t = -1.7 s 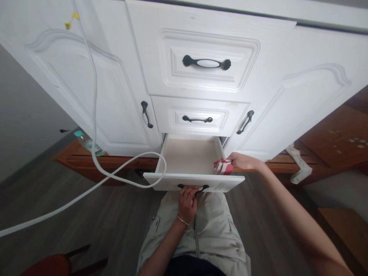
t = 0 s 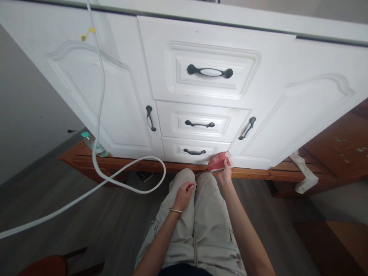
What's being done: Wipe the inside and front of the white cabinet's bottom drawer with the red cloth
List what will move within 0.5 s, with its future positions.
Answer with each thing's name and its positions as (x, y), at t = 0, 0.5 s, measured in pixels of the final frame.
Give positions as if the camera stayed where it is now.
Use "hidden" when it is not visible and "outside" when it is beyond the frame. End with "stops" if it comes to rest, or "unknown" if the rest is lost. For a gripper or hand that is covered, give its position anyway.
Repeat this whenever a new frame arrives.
red cloth: (207, 164) (204, 149)

